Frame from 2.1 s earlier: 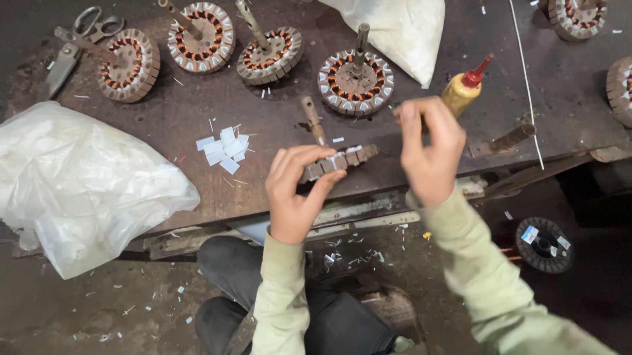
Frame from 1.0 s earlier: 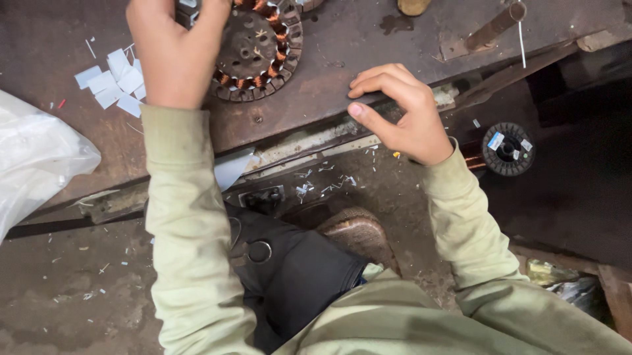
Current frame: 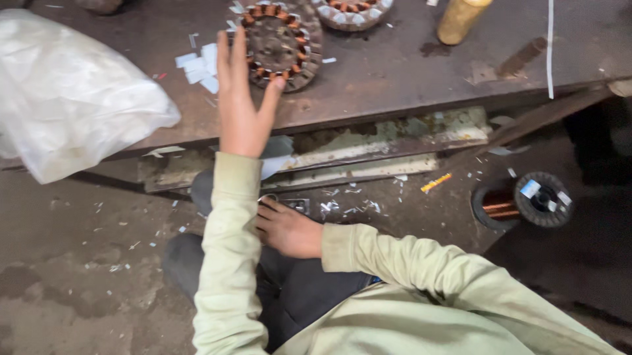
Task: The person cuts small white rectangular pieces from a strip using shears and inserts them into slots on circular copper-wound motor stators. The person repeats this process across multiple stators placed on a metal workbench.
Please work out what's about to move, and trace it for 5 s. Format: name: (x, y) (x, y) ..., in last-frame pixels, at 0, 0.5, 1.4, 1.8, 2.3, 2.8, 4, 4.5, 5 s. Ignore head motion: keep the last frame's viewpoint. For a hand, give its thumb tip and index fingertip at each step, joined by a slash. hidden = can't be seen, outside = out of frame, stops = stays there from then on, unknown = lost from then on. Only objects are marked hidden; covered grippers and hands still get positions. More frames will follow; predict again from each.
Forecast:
large metal shears with silver loop handles: (261, 219) (274, 219) (260, 235) (261, 228) (257, 236) (256, 239) (255, 227) (258, 230) (269, 233)
left hand: (282, 78)/(238, 31) (280, 90)/(250, 55) (286, 235)/(264, 210) (285, 228)/(262, 204) (288, 232)/(266, 209) (288, 234)/(259, 213) (281, 221)/(242, 221) (287, 225)/(242, 226) (299, 232)/(257, 229)
right hand: (269, 241)/(258, 230) (290, 233)/(274, 219) (313, 106)/(311, 82) (358, 74)/(367, 60) (375, 54)/(382, 41) (417, 38)/(423, 27) (366, 169)/(361, 168) (364, 179)/(361, 183) (354, 185)/(351, 182)

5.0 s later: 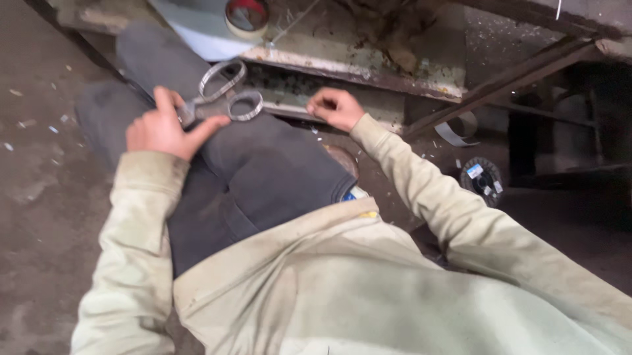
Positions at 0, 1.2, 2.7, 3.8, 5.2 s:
large metal shears with silver loop handles: (189, 110) (203, 117) outside (144, 109) (147, 99)
left hand: (227, 125)/(175, 105) outside outside outside outside
right hand: (308, 110)/(306, 108) (253, 136)/(253, 121) (133, 38)/(154, 24) (192, 128)/(193, 94) outside

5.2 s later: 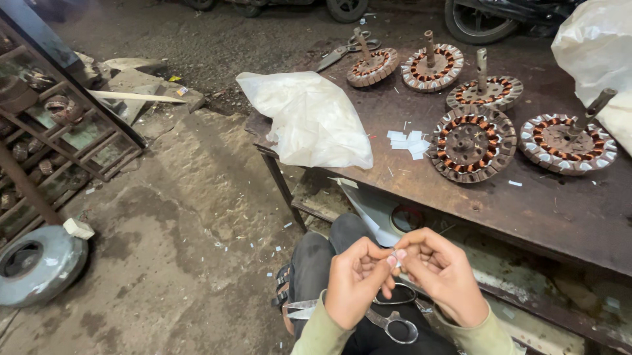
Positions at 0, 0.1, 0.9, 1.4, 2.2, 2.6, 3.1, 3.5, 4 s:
copper-wound stator with shaft, partly lined with white inserts: (471, 143) (471, 143) (471, 143) (479, 158) (502, 173) (504, 179) (491, 168) (485, 167) (490, 177)
small white rectangular insulation piece: (397, 260) (398, 262) (466, 235) (507, 195) (515, 177) (519, 182) (506, 173) (499, 169) (500, 179)
left hand: (394, 260)/(392, 260) (394, 264)/(387, 265) (436, 136)/(432, 109) (473, 151)/(468, 125) (501, 183)/(502, 164) (501, 189)/(507, 168) (494, 178)/(496, 154) (490, 176)/(487, 151) (491, 183)/(491, 157)
right hand: (403, 260)/(400, 248) (402, 262)/(400, 251) (473, 244)/(481, 241) (509, 203)/(516, 201) (515, 184)/(522, 176) (519, 184)/(527, 183) (515, 184)/(525, 151) (505, 176)/(516, 150) (509, 180)/(518, 164)

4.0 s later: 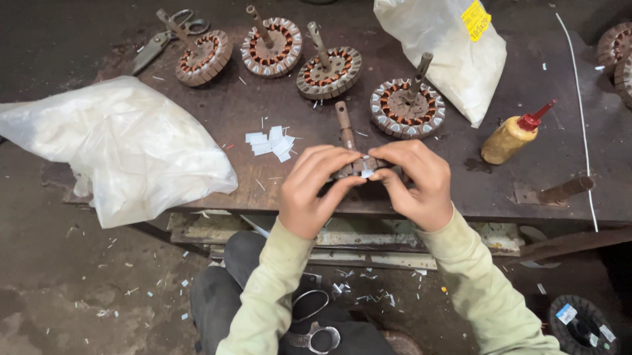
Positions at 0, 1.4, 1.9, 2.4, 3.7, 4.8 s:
copper-wound stator with shaft, partly lined with white inserts: (358, 168) (354, 178) (353, 137) (342, 139) (322, 128) (322, 128)
large metal shears with silver loop handles: (292, 337) (292, 337) (292, 337) (292, 337) (292, 337) (335, 285)
small white rectangular insulation piece: (367, 173) (360, 172) (349, 137) (340, 105) hidden hidden
small white rectangular insulation piece: hidden hidden hidden hidden (286, 144) (267, 130)
left hand: (360, 180)/(351, 155) (354, 191)/(343, 170) (350, 122)/(338, 108) (335, 110)/(330, 91) (286, 149)/(281, 133) (276, 142)/(268, 134)
right hand: (375, 168)/(378, 150) (372, 178)/(374, 166) (357, 113)/(363, 102) (347, 101)/(351, 97) (326, 297)/(318, 280) (369, 285)/(354, 268)

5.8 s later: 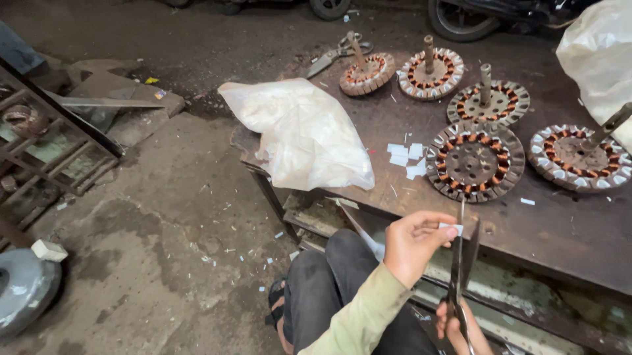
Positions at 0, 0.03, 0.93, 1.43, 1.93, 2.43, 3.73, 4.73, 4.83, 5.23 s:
copper-wound stator with shaft, partly lined with white inserts: (475, 161) (475, 161) (475, 161) (475, 161) (475, 161) (475, 161) (475, 161) (493, 178) (495, 181) (499, 177)
large metal shears with silver loop handles: (456, 291) (454, 290) (455, 282) (458, 279) (426, 275) (357, 317) (391, 335) stops
small white rectangular insulation piece: (451, 230) (451, 235) (448, 246) (451, 247) (383, 221) (372, 279) (475, 236) (509, 177) (513, 176) (501, 175)
left hand: (449, 230)/(448, 218) (451, 235)/(450, 224) (449, 249)/(448, 238) (447, 251)/(447, 241) (381, 225)/(376, 217) (369, 282)/(365, 267) (429, 203)/(428, 189) (486, 181)/(473, 160) (488, 186)/(480, 165) (488, 190)/(490, 164)
right hand: (445, 318)/(438, 308) (440, 315)/(437, 305) (428, 306)/(450, 304) (443, 305)/(459, 307) (421, 306)/(446, 305) (379, 326)/(372, 306) (478, 247)/(484, 236) (509, 183)/(520, 178) (512, 182)/(520, 176) (513, 185)/(516, 181)

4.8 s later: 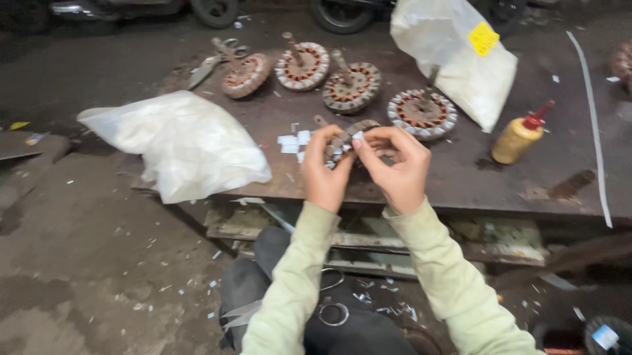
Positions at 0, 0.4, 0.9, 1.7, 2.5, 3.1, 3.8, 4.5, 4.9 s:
copper-wound stator with shaft, partly lined with white inserts: (355, 145) (356, 139) (355, 144) (347, 143) (354, 151) (351, 148) (345, 153) (350, 152) (347, 148)
right hand: (359, 142)/(364, 135) (361, 144)/(364, 140) (366, 149)/(369, 123) (360, 137)/(351, 119) (363, 144)/(358, 124) (366, 144)/(359, 125) (364, 147)/(360, 128) (371, 148)/(369, 127) (374, 144)/(373, 124)

